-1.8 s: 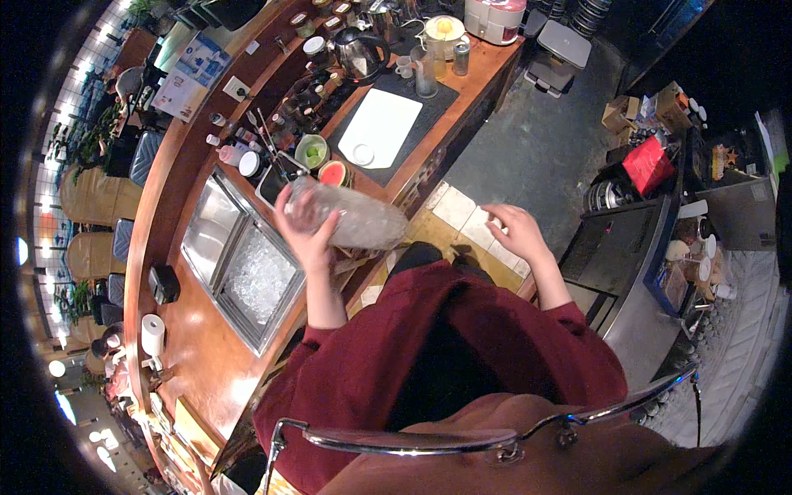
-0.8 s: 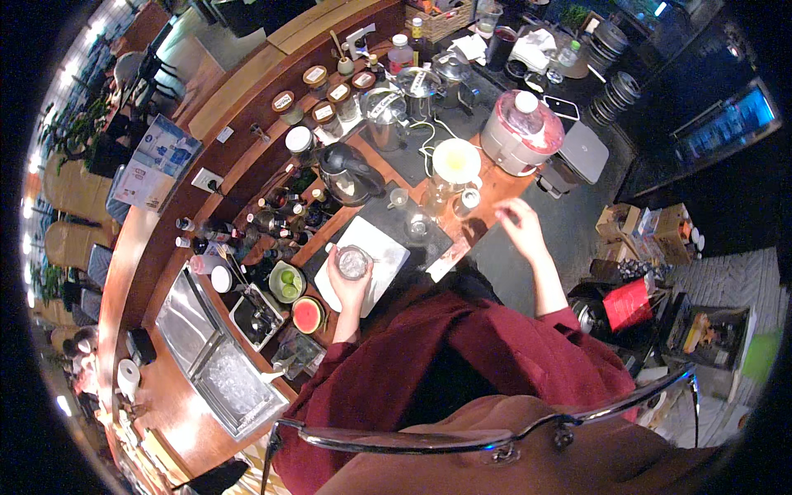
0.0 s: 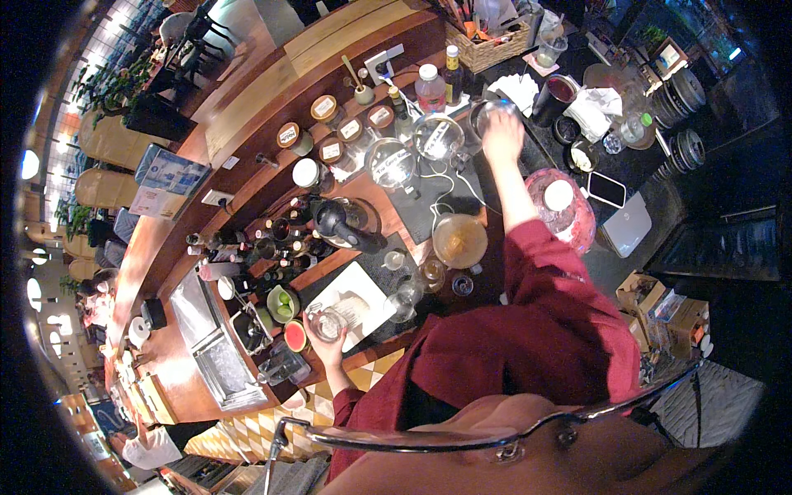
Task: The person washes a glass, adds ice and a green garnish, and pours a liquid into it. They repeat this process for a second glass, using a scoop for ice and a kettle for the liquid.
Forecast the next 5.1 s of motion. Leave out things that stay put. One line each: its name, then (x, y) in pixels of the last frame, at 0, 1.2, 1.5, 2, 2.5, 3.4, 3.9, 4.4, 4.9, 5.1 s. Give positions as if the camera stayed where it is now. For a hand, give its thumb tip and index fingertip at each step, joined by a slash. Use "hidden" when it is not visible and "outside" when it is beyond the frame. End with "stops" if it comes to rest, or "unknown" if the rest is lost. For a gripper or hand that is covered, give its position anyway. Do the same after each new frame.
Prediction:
left hand: (347, 329)/(303, 314) (351, 323)/(306, 312) (353, 314)/(313, 305) (356, 308)/(319, 298) (355, 312)/(324, 287) (377, 454)/(369, 463) outside outside outside outside
right hand: (492, 127)/(494, 116) (476, 129)/(484, 106) (452, 205)/(456, 183) (398, 321)/(390, 292) (412, 294)/(406, 278) (354, 418)/(350, 422) (327, 473)/(330, 473) (300, 481)/(302, 481) (303, 487)/(305, 487) (309, 489)/(310, 488)

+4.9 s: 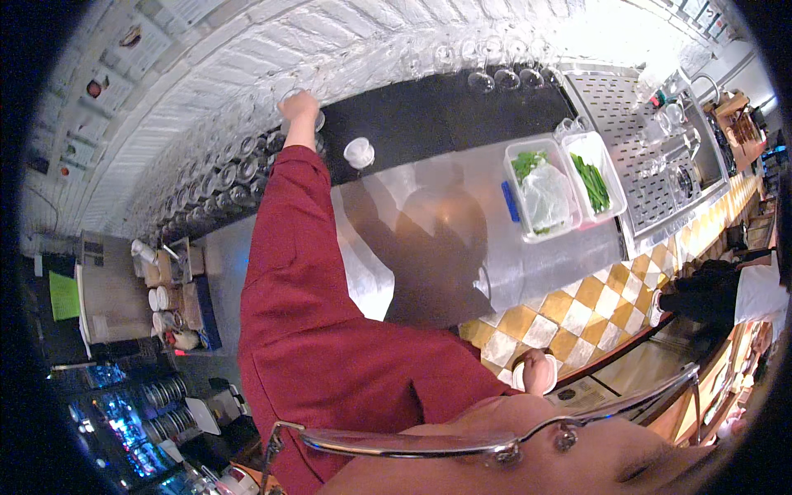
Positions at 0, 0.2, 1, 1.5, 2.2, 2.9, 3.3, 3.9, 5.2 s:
clear glass pitcher with spout: (301, 109) (296, 114) (471, 184) (492, 467) outside (518, 486) (518, 494) stops
left hand: (308, 100)/(305, 102) (299, 103)/(297, 106) (430, 236)/(438, 243) outside outside (531, 488)/(525, 486) (534, 494)/(528, 494) (541, 491)/(532, 487) (535, 492)/outside
right hand: (530, 359)/(527, 359) (525, 349)/(522, 349) (567, 331)/(557, 293) (511, 487)/(522, 469) outside outside outside outside outside

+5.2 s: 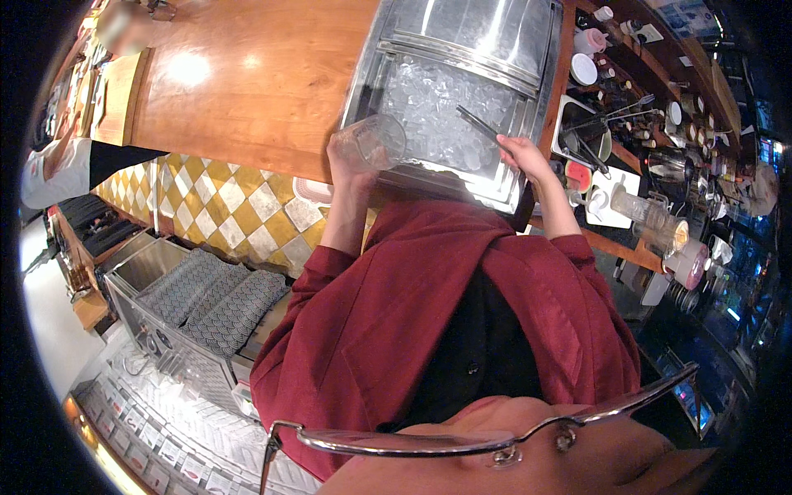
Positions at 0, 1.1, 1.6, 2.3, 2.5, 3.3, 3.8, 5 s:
clear glass pitcher with spout: (371, 144) (365, 142) (361, 142) (355, 140) stops
metal ice tongs: (483, 126) (505, 107) (486, 108) (406, 157) (464, 123) (484, 135) (503, 140) (498, 138)
left hand: (338, 134)/(362, 121) (329, 138)/(349, 125) stops
right hand: (498, 136)/(502, 155) (504, 114)/(509, 132) (493, 119)/(502, 137) (431, 172)/(447, 163) (485, 149)/(501, 152) (515, 156)/(521, 173) (511, 147)/(527, 162) (505, 144)/(522, 154)

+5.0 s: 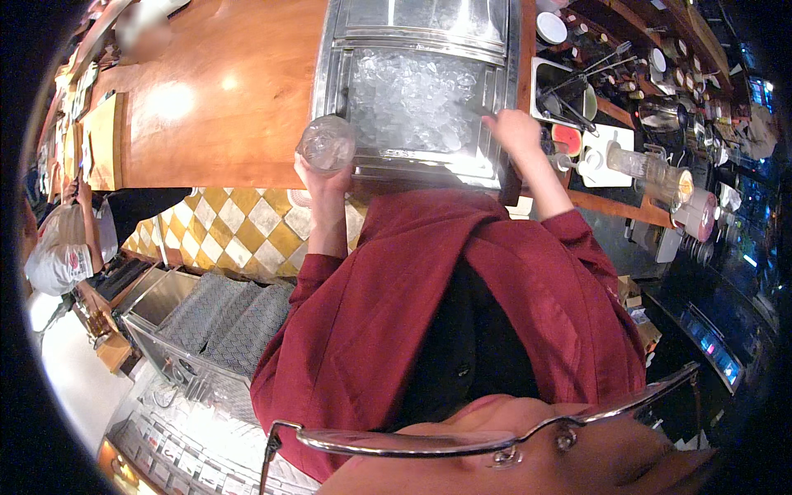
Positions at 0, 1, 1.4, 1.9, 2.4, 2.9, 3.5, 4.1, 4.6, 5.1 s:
clear glass pitcher with spout: (327, 145) (335, 140) (327, 147) (333, 150) (344, 143) (344, 151) (330, 151) stops
metal ice tongs: (474, 114) (401, 127) (482, 89) (475, 105) (469, 121) (396, 139) (477, 126) (483, 118) (488, 104) (460, 120)
right hand: (482, 118)/(502, 126) (442, 136)/(442, 150) (496, 106)/(514, 118) (475, 118)/(481, 122) (488, 117)/(496, 134) (426, 117)/(430, 138) (493, 132)/(497, 127) (492, 121)/(501, 122) (491, 113)/(502, 110) (472, 130)/(484, 124)

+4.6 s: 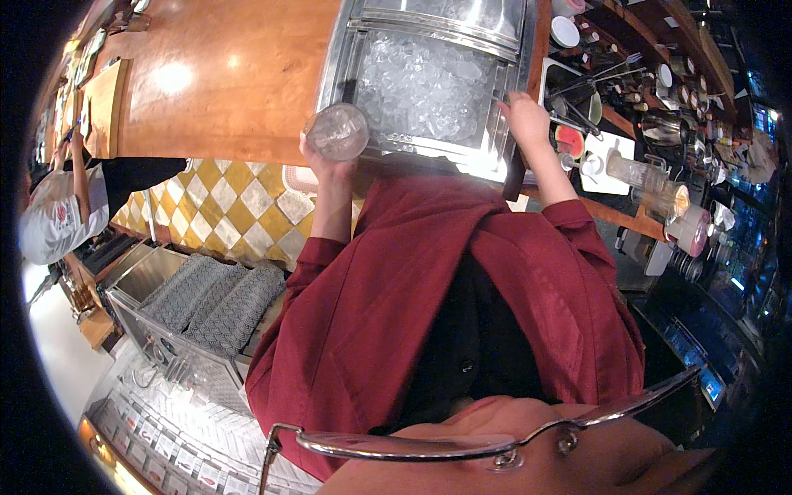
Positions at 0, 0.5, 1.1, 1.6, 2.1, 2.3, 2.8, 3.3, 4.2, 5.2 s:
clear glass pitcher with spout: (338, 132) (337, 134) (338, 133) (342, 131) (308, 148) (312, 150) (369, 131) (382, 114) (444, 245) (491, 255)
metal ice tongs: (497, 99) (467, 112) (480, 120) (446, 114) (512, 48) (586, 92) (551, 104) hidden hidden hidden
left hand: (306, 132)/(323, 113) (305, 131)/(321, 113) (305, 129)/(322, 112) (305, 130)/(326, 109) (313, 139)/(334, 127) (317, 138)/(337, 126) (334, 112)/(362, 102) (363, 101)/(387, 102) (454, 232)/(465, 249) (501, 227)/(508, 247)
right hand: (500, 108)/(510, 106) (478, 123)/(490, 119) (493, 124)/(501, 124) (482, 123)/(477, 127) (536, 77)/(545, 73) (583, 108)/(593, 104) (564, 101)/(564, 99) (673, 345)/(655, 313) (512, 477)/(512, 467) (507, 284)/(520, 274)

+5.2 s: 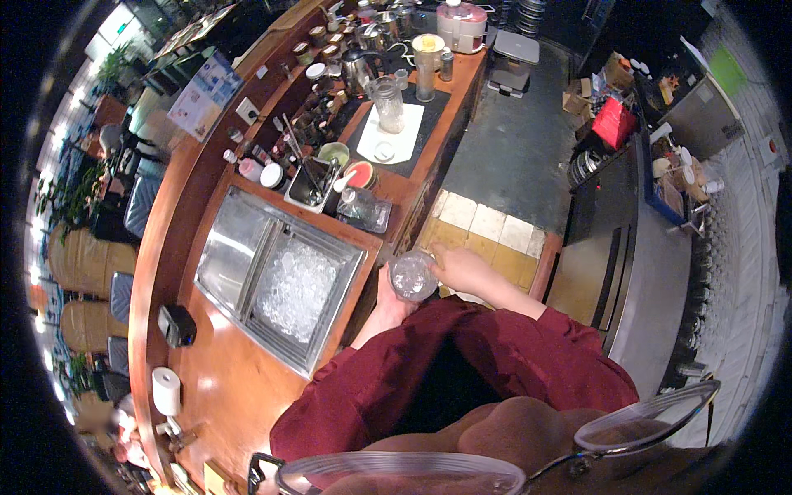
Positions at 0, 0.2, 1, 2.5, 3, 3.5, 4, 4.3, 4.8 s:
clear glass pitcher with spout: (413, 276) (421, 270) (557, 243) (492, 106) (464, 95) (470, 93) (507, 98) (521, 95) (546, 81)
long metal bar spoon: hidden hidden hidden hidden (378, 90) (453, 46) (499, 36) (523, 46) (548, 35)
left hand: (398, 261)/(415, 257) (402, 253)/(422, 251) (544, 217)/(559, 234) (316, 195)/(312, 197) (380, 89)/(375, 86) (455, 43)/(454, 42) (500, 45)/(503, 31) (521, 48)/(523, 40) (553, 37)/(555, 39)
right hand: (433, 268)/(438, 249) (441, 263)/(443, 249) (574, 240)/(568, 234) (509, 96)/(499, 97) (473, 82)/(467, 86) (478, 81)/(471, 86) (513, 91)/(507, 95) (534, 92)/(528, 95) (553, 75)/(550, 83)

